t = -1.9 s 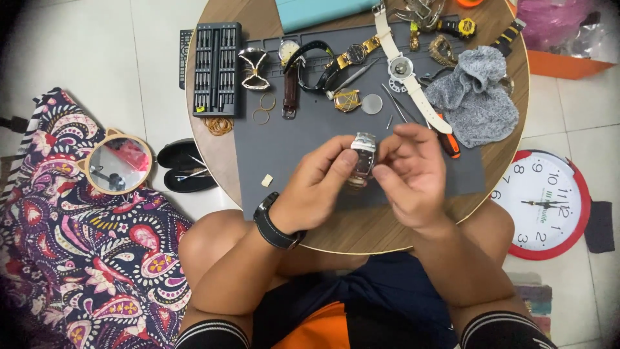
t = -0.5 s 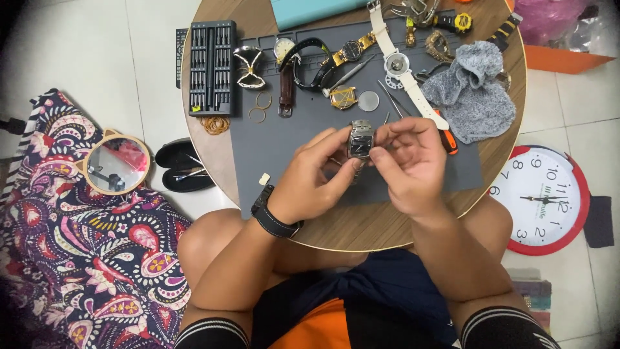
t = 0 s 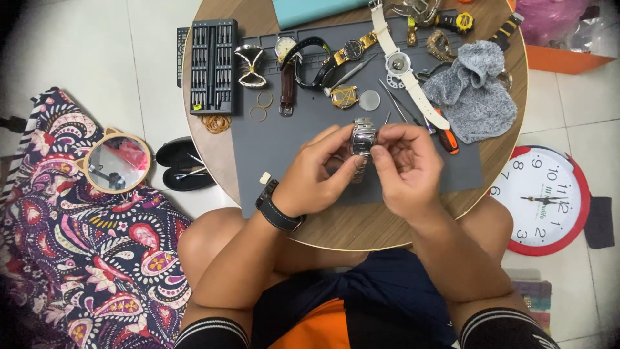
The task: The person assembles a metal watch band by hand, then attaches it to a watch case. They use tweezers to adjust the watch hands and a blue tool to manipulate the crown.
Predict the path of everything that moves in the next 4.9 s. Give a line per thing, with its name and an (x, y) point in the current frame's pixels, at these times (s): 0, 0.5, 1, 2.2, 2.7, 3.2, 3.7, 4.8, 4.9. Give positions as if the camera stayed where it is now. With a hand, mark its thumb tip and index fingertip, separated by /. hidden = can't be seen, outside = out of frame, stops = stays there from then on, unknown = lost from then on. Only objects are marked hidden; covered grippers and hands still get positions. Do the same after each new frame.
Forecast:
left hand: (359, 158)/(362, 123) (359, 158)/(364, 122) (359, 159)/(365, 123) (355, 156)/(359, 121) (360, 163)/(366, 128) stops
right hand: (374, 145)/(383, 135) (375, 146)/(381, 137) (377, 149)/(381, 136) (373, 150)/(377, 143) (385, 144)/(402, 127) (384, 145)/(396, 142) (388, 144)/(390, 149) (379, 150)/(394, 147) (377, 151)/(393, 147)

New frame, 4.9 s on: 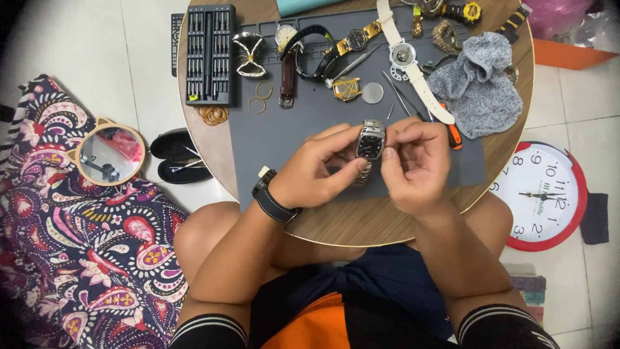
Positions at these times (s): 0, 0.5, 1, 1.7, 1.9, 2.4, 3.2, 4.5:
silver metal-band watch with black dial: (370, 145) (367, 148) (371, 148) (368, 146) (367, 146) (358, 137) stops
left hand: (362, 161)/(374, 126) (360, 166)/(372, 134) (364, 164)/(374, 129) (363, 165)/(372, 129) (362, 164)/(371, 126) (356, 152)/(359, 115) (359, 154)/(363, 117) (355, 150)/(360, 115)
right hand: (383, 147)/(399, 143) (380, 150)/(391, 158) (384, 150)/(404, 155) (383, 146)/(389, 146) (382, 148)/(385, 146) (377, 134)/(375, 137) (379, 136)/(382, 138) (376, 134)/(391, 125)

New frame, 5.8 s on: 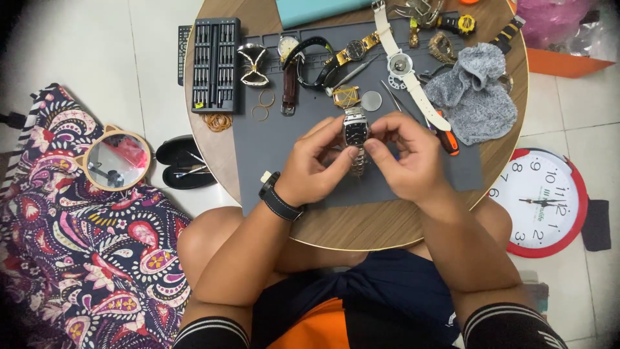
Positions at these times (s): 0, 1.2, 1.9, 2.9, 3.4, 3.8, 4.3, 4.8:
silver metal-band watch with black dial: (356, 133) (359, 137) (360, 138) (362, 140) (363, 144) (329, 123) (320, 114) (335, 125)
metal tweezers: (396, 101) (396, 101) (396, 101) (396, 101) (396, 101) (396, 101) (390, 98) (420, 98)
left hand: (352, 149)/(354, 113) (355, 151)/(357, 114) (355, 154)/(359, 116) (357, 155)/(362, 120) (360, 161)/(366, 127) (328, 144)/(328, 108) (322, 125)/(322, 103) (338, 140)/(339, 111)
right hand: (368, 140)/(371, 131) (367, 142)/(372, 139) (366, 144)/(372, 143) (380, 140)/(390, 120) (381, 143)/(390, 137) (413, 119)/(441, 79) (394, 110)/(394, 98) (419, 99)/(414, 86)

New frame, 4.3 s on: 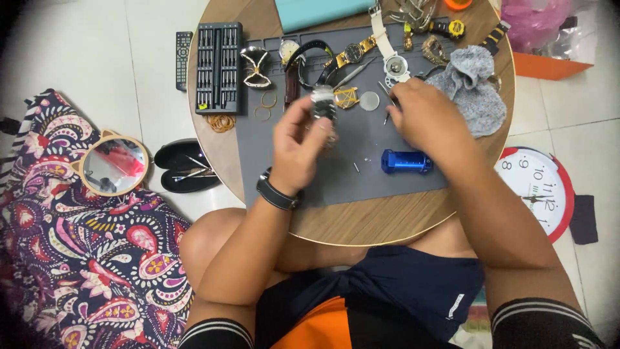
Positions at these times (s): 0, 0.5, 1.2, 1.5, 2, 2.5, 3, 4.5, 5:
silver metal-band watch with black dial: (325, 111) (339, 121) (352, 126) (352, 127) stops
metal tweezers: (391, 96) (425, 93) (423, 130) (423, 134) (423, 139) (428, 129) (425, 110) (423, 141) (424, 134)
left hand: (327, 121)/(327, 100) (342, 136)/(343, 108) (352, 142)/(354, 112) (352, 143)/(354, 113) (353, 144)/(355, 114) stops
right hand: (394, 109)/(394, 97) (421, 96)/(416, 82) (405, 134)/(427, 125) (400, 135)/(423, 131) (402, 138)/(425, 136) (406, 130)/(428, 127) (409, 118)/(423, 105) (398, 139)/(420, 138) (400, 134)/(421, 132)

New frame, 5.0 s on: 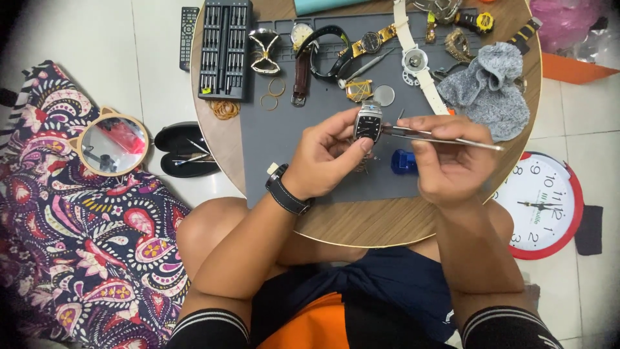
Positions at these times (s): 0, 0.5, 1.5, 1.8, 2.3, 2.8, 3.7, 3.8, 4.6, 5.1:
metal tweezers: (442, 139) (436, 108) (440, 142) (442, 121) (438, 127) (439, 134) (440, 116) (440, 124) (441, 112) (442, 130)
right hand: (414, 136)/(438, 136) (423, 118)/(437, 101) (411, 137)/(436, 136) (419, 124)/(442, 117) (417, 131)/(441, 118) (415, 134)/(438, 129) (422, 122)/(441, 104) (417, 127)/(441, 115) (424, 119)/(443, 106) (419, 131)/(445, 123)

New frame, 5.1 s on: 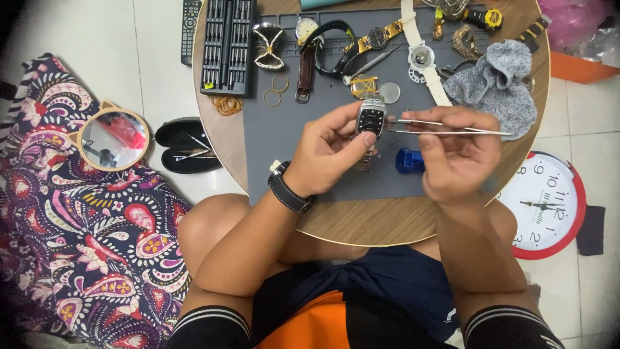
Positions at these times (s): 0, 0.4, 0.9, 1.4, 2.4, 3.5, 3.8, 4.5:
silver metal-band watch with black dial: (371, 119) (370, 120) (372, 120) (372, 120) (379, 130) stops
metal tweezers: (449, 129) (448, 136) (452, 141) (441, 147) (448, 115) (445, 125) (435, 148) (438, 146)
left hand: (369, 137)/(374, 106) (371, 136)/(375, 105) (374, 136)/(377, 105) (375, 137)/(377, 104) (374, 150)/(379, 118) stops
right hand: (426, 130)/(453, 121) (423, 135)/(451, 129) (424, 136)/(450, 136) (412, 139)/(439, 139) (426, 132)/(440, 108) (419, 137)/(440, 113) (402, 141)/(420, 137) (402, 142)/(423, 136)

